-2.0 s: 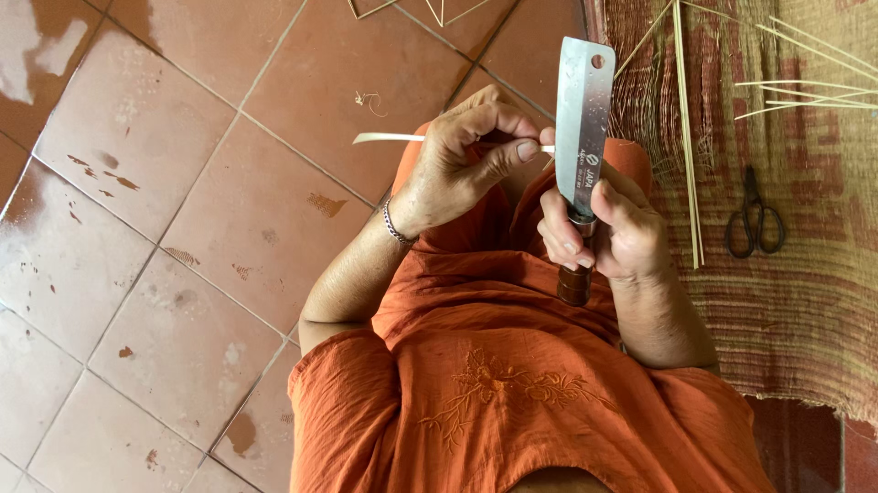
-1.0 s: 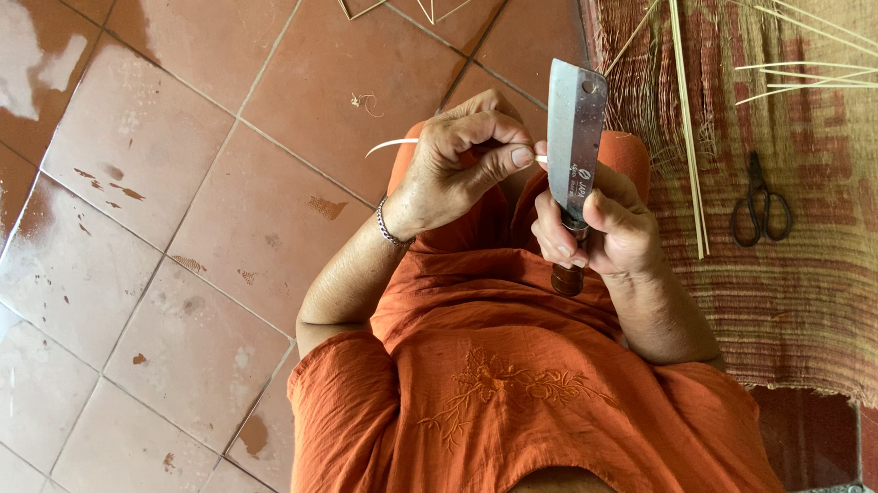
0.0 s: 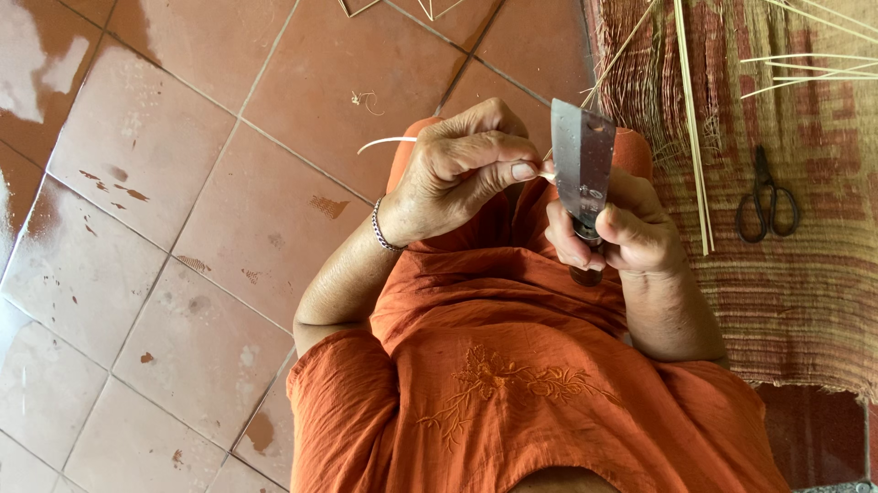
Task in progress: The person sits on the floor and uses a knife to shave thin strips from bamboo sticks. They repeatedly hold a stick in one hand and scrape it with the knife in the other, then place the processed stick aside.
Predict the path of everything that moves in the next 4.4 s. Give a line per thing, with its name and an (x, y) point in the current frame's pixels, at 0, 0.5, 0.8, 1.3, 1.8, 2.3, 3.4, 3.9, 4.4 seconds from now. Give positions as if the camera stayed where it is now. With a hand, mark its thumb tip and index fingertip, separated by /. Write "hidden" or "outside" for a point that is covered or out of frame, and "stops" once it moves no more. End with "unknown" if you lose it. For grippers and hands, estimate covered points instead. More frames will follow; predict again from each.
cleaver knife with wooden handle: (582, 181) (549, 176) (605, 168) (547, 163) (548, 158) (578, 137) (637, 51) outside hidden
thin bamboo strip: (453, 147) (453, 154) (464, 149) (493, 161) (532, 156) (579, 140) (580, 101) (593, 77) (617, 27)
left hand: (532, 179)/(543, 167) (534, 180)/(537, 159) (502, 164)/(499, 156) (524, 171)/(513, 162) (510, 157)/(505, 156) (513, 131)/(510, 131) (521, 158)/(522, 160) (460, 177)/(462, 183) (498, 153)/(501, 159)
right hand: (612, 211)/(551, 173) (574, 212)/(547, 164) (620, 207)/(564, 147) (576, 194)/(525, 164) (582, 181)/(528, 158) (600, 162)/(541, 133) (615, 88)/(672, 23) (747, 13)/outside outside

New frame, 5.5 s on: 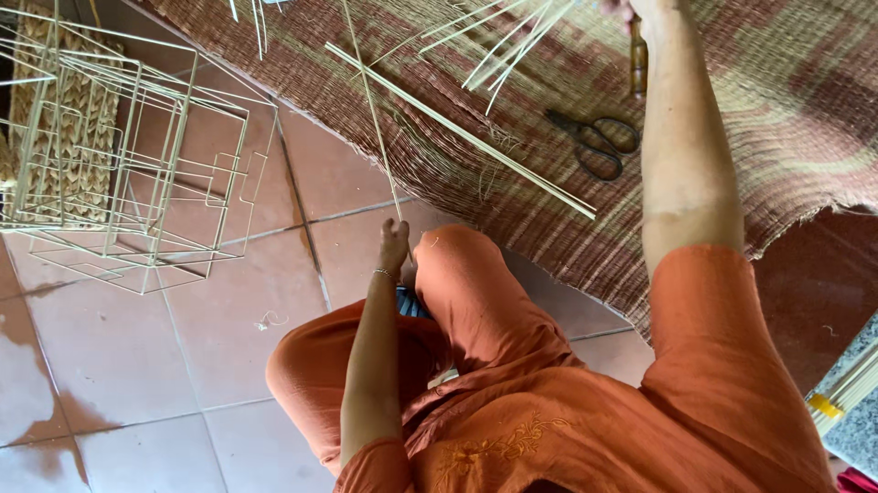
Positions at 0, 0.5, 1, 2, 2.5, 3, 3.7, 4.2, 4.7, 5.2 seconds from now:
cleaver knife with wooden handle: (638, 55) (543, 60) (418, 113) (295, 291) (293, 307) (299, 316) (307, 308) (309, 308) (312, 310) (300, 318)
thin bamboo strip: (369, 103) (353, 122) (265, 186) (283, 306) (281, 306) (276, 309) (288, 311) stops
left hand: (414, 198)/(392, 193) (343, 223)/(343, 219) (191, 354)/(191, 356) (277, 293)/(274, 291) (281, 315)/(280, 309) (292, 320)/(286, 317) (291, 324)/(285, 317) (293, 325)/(288, 318) (297, 327)/(292, 322) (305, 323)/(301, 320)
right hand: outside (508, 48)/(516, 62) (416, 89)/(388, 92) (313, 290)/(275, 287) (315, 306)/(271, 308) (323, 313)/(279, 321) (328, 303)/(284, 315) (335, 305)/(284, 318) (340, 308)/(290, 318) (327, 316)/(295, 328)

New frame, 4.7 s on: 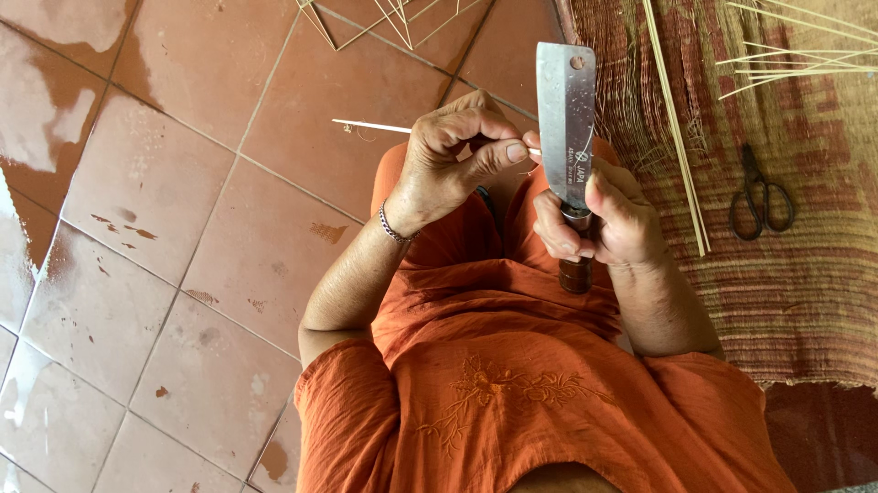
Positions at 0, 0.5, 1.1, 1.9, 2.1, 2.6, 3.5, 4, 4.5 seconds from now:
cleaver knife with wooden handle: (568, 153) (552, 150) (542, 147) (546, 137) (595, 118) (569, 113) (482, 81) outside outside
thin bamboo strip: (439, 134) (434, 140) (427, 153) (519, 138) (545, 122) (624, 117) (478, 60) (515, 69) (517, 58)
left hand: (522, 155)/(522, 146) (522, 159)/(521, 153) (510, 154)/(502, 155) (510, 143)/(506, 147) (478, 127)/(471, 131) (519, 120)/(521, 85) (434, 146)/(431, 139) (409, 199)/(406, 191) (419, 185)/(422, 180)
right hand: (601, 174)/(535, 142) (581, 170)/(534, 154) (568, 171)/(523, 174) (578, 157)/(530, 149) (619, 138)/(555, 116) (602, 129)/(559, 146) (492, 88)/(498, 41) outside unknown

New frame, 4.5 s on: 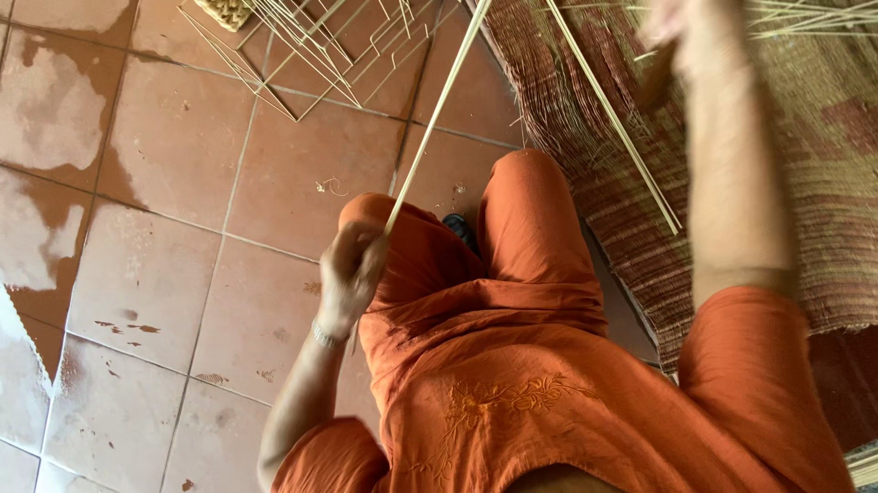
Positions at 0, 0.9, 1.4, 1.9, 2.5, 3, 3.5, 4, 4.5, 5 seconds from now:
cleaver knife with wooden handle: (572, 28) (655, 67) (724, 96) (791, 124) (582, 50) (472, 117) (490, 172) (490, 187) (492, 200) (482, 196)
thin bamboo strip: (436, 115) (534, 90) (547, 57) (550, 103) (430, 166) (358, 194) (339, 184) (346, 184) stops
left hand: (380, 242)/(382, 237) (481, 168)/(489, 160) (442, 145)/(444, 138) (419, 174)/(423, 168) (381, 163)/(388, 149) (411, 153)/(407, 148) (436, 183)/(432, 173) (436, 196)/(433, 186) (438, 203)/(436, 196) (440, 206)/(436, 193)

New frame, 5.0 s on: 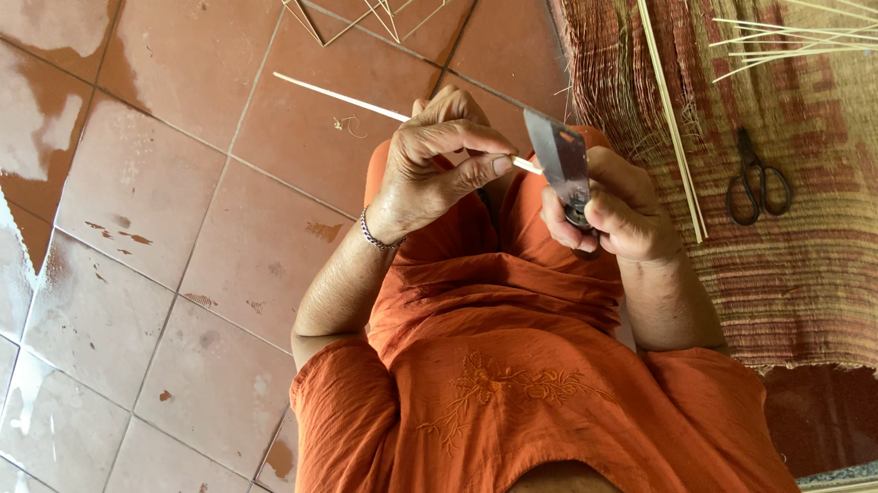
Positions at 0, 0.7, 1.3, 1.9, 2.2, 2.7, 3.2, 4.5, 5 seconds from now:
cleaver knife with wooden handle: (564, 170) (554, 174) (536, 169) (584, 148) (555, 154) (601, 143) (570, 150) (578, 95) (662, 72)
thin bamboo strip: (412, 120) (411, 130) (425, 153) (446, 156) (454, 157) (481, 152) (530, 149) (547, 110) (622, 111)
left hand: (508, 170)/(509, 155) (513, 176)/(521, 163) (515, 182)/(523, 168) (504, 166)/(510, 155) (514, 173)/(522, 160) (493, 156)/(498, 152) (537, 158)/(543, 148) (477, 215)/(480, 220) (447, 232)/(446, 238)
right hand: (598, 201)/(555, 166) (589, 201)/(536, 170) (575, 200)/(535, 174) (604, 185)/(531, 148) (582, 188)/(531, 163) (618, 182)/(536, 130) (599, 180)/(550, 176) (589, 105)/(628, 78) unknown

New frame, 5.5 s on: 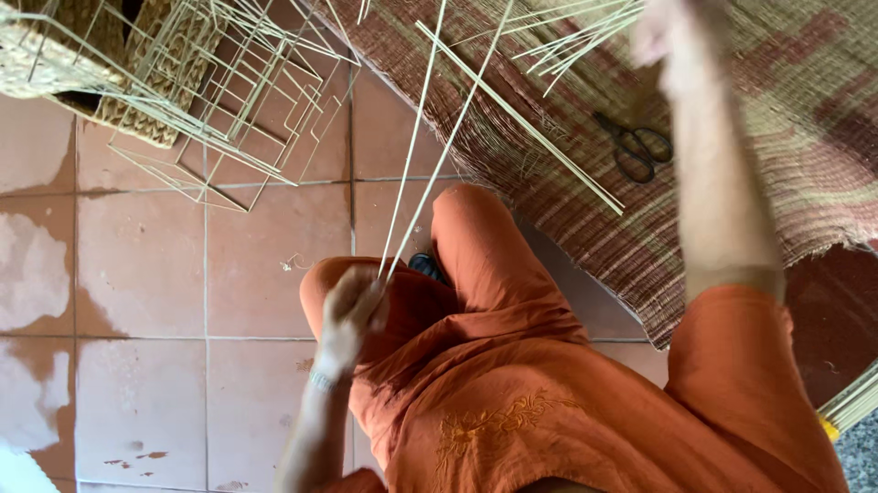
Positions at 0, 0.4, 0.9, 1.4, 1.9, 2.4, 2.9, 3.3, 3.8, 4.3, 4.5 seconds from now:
cleaver knife with wooden handle: (505, 80) (547, 39) (683, 49) (618, 110) (574, 151) (584, 140) (560, 170) (567, 61) (443, 159) (401, 213) (400, 224)
thin bamboo strip: (432, 144) (519, 68) (615, 6) hidden hidden hidden hidden hidden hidden hidden hidden
long bamboo stick: (519, 118) (519, 118) (519, 118) (519, 118) (519, 118) (523, 76) (412, 140) (314, 206) (300, 250) (254, 303) (244, 305)
left hand: (380, 282)/(387, 286) (463, 159)/(470, 158) (511, 106)/(508, 71) (451, 143)/(453, 126) (410, 172)/(414, 161) (399, 179)/(406, 170) (463, 192)/(463, 169) (346, 191)/(346, 195) (349, 220)/(348, 204) (381, 232)/(377, 222) (381, 235)/(379, 227)
right hand: outside/(647, 23) (524, 63)/(515, 63) outside (654, 17)/(664, 42) (576, 167)/(582, 162) (582, 157)/(589, 157) (547, 195)/(552, 189) (564, 88)/(546, 48) (475, 164)/(442, 176) (433, 221)/(379, 214) (432, 231)/(377, 223)

